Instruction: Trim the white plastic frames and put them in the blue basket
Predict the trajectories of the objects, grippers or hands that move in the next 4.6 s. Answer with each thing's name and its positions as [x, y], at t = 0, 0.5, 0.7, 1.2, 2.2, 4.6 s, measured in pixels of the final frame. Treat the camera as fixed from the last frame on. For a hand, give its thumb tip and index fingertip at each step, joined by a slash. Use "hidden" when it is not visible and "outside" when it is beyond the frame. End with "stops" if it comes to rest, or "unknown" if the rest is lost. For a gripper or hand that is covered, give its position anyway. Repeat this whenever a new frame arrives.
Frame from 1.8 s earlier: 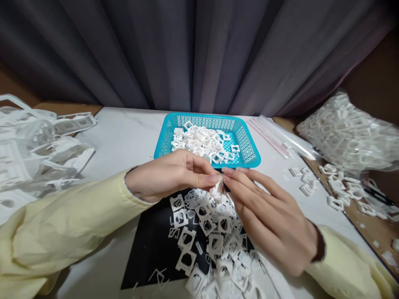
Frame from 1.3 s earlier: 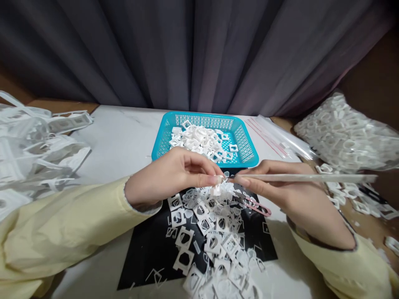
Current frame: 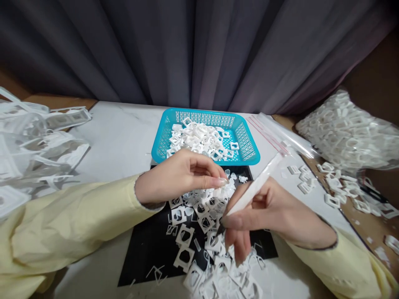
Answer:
craft knife with long white handle: [252, 190] [282, 174] [310, 172] [311, 231] [309, 225] [317, 213]
small white plastic frame: [221, 186] [222, 187] [230, 169] [227, 178] [227, 186] hidden
left hand: [225, 185]/[225, 189] [233, 182]/[230, 193] [233, 177]/[235, 175] [228, 177]/[222, 183] [231, 183]/[228, 193] [185, 192]/[185, 195]
right hand: [230, 217]/[232, 229] [237, 193]/[230, 192] [244, 180]/[239, 180] [247, 196]/[241, 193] [243, 194]/[251, 206] [248, 191]/[246, 194]

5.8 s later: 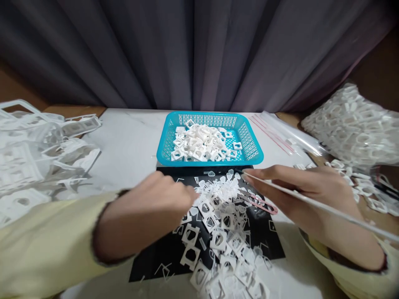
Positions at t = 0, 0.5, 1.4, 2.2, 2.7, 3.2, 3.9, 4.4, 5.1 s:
craft knife with long white handle: [321, 205] [324, 207] [277, 169] [291, 178] [317, 193] [310, 226] [301, 236] [257, 245] [304, 235]
small white plastic frame: hidden hidden [224, 182] [222, 190] [216, 182] stops
left hand: [176, 197]/[174, 213] [218, 203]/[214, 200] [225, 191]/[226, 191] [227, 179]/[224, 194] [222, 171]/[227, 183] [224, 174]/[223, 188] stops
right hand: [252, 183]/[253, 190] [257, 184]/[255, 191] [239, 184]/[247, 189] [237, 187]/[238, 191] [245, 186]/[244, 187] [245, 196]/[239, 204] [246, 201]/[237, 203] [233, 201]/[227, 201] [240, 197]/[233, 199]

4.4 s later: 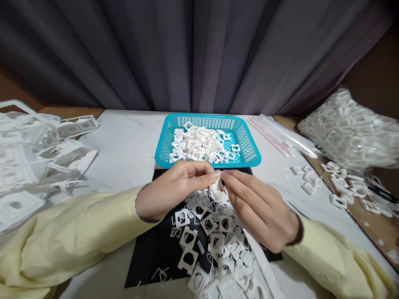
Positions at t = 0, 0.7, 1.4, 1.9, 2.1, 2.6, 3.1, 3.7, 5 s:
craft knife with long white handle: [256, 248] [301, 237] [255, 244] [287, 231] [309, 210] [294, 237] [314, 221] [288, 179] [267, 175]
small white plastic frame: [216, 184] [216, 186] [216, 185] [216, 186] [216, 186] [216, 187] [217, 188] [218, 195] [219, 196]
left hand: [224, 176]/[217, 190] [224, 175]/[220, 189] [224, 175]/[219, 187] [222, 176]/[216, 189] [223, 177]/[218, 190] [224, 177]/[219, 191] [222, 179]/[217, 191] [223, 185]/[227, 195] [221, 186]/[225, 196]
right hand: [232, 204]/[226, 204] [239, 199]/[231, 201] [235, 202]/[222, 193] [237, 192]/[227, 189] [239, 192]/[236, 196] [242, 198]/[232, 197] [243, 196]/[234, 200] [239, 195]/[239, 201] [231, 199]/[231, 205]

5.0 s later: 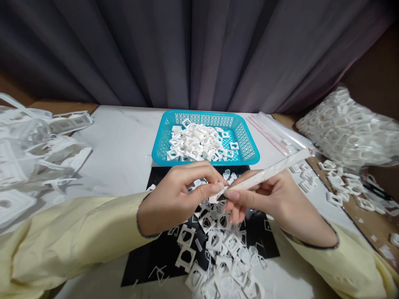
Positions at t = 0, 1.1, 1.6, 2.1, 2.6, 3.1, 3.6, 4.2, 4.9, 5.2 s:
craft knife with long white handle: [267, 174] [311, 179] [312, 240] [317, 240] [325, 223] [327, 235] [324, 236] [310, 196] [286, 185] [288, 186]
small white plastic frame: [218, 194] [224, 184] [221, 187] [224, 193] [225, 193] [225, 198] [224, 194] [222, 196] [215, 199] [216, 199]
left hand: [220, 184]/[224, 194] [225, 182]/[232, 192] [226, 185]/[215, 189] [227, 186]/[215, 193] [229, 186]/[215, 191] [230, 192]/[218, 197] [229, 188]/[217, 195] [225, 188]/[210, 196] [220, 189]/[207, 198] [220, 190]/[207, 200]
right hand: [230, 198]/[229, 204] [240, 190]/[235, 190] [243, 204]/[233, 209] [244, 200]/[235, 209] [250, 201]/[248, 203] [250, 204]/[245, 216] [247, 198]/[231, 196] [240, 197]/[246, 207] [233, 190]/[248, 201] [233, 189]/[246, 200]

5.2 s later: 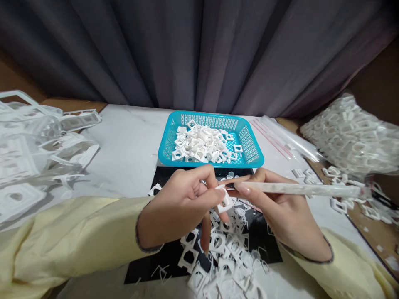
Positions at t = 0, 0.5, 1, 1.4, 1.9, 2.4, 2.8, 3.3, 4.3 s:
craft knife with long white handle: [296, 189] [325, 179] [317, 171] [323, 170] [323, 177] [313, 194] [311, 191] [304, 182] [307, 184]
small white plastic frame: [224, 200] [202, 141] hidden hidden hidden hidden hidden hidden hidden
small white plastic frame: hidden [200, 209] [207, 206] [204, 204] [219, 184] [240, 191] [240, 184] [235, 183] [232, 186]
left hand: [227, 191]/[215, 200] [207, 150]/[201, 150] [215, 213]/[196, 208] [195, 210]/[195, 211] [214, 197]/[217, 183] [222, 203]/[229, 185] [232, 185]/[224, 194] [228, 177]/[235, 188] [229, 166]/[227, 189]
right hand: [241, 190]/[254, 202] [269, 170]/[265, 173] [271, 171]/[268, 169] [262, 167]/[261, 155] [251, 185]/[248, 171] [243, 193]/[242, 192] [245, 186]/[242, 184] [242, 183]/[242, 180] [245, 192]/[242, 191]

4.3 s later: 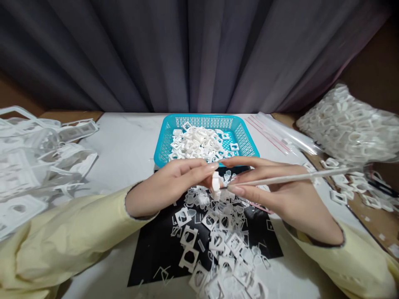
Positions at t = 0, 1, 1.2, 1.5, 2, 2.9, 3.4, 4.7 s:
craft knife with long white handle: [290, 178] [313, 219] [313, 209] [306, 199] [297, 205] [274, 175] [278, 183] [316, 199]
small white plastic frame: [218, 184] [221, 190] [221, 191] [218, 189] [216, 195] [212, 193] [214, 196] [223, 196]
left hand: [218, 165]/[217, 188] [219, 187]/[219, 183] [218, 187]/[217, 185] [220, 184]/[217, 190] [220, 190]/[212, 197] [218, 185]/[209, 194] [220, 187]/[211, 196] [224, 194]/[218, 195]
right hand: [233, 190]/[231, 189] [242, 211]/[224, 204] [242, 209]/[225, 201] [238, 195]/[224, 189] [235, 192]/[228, 190] [226, 181]/[232, 190] [224, 184]/[229, 194] [241, 189]/[243, 197]

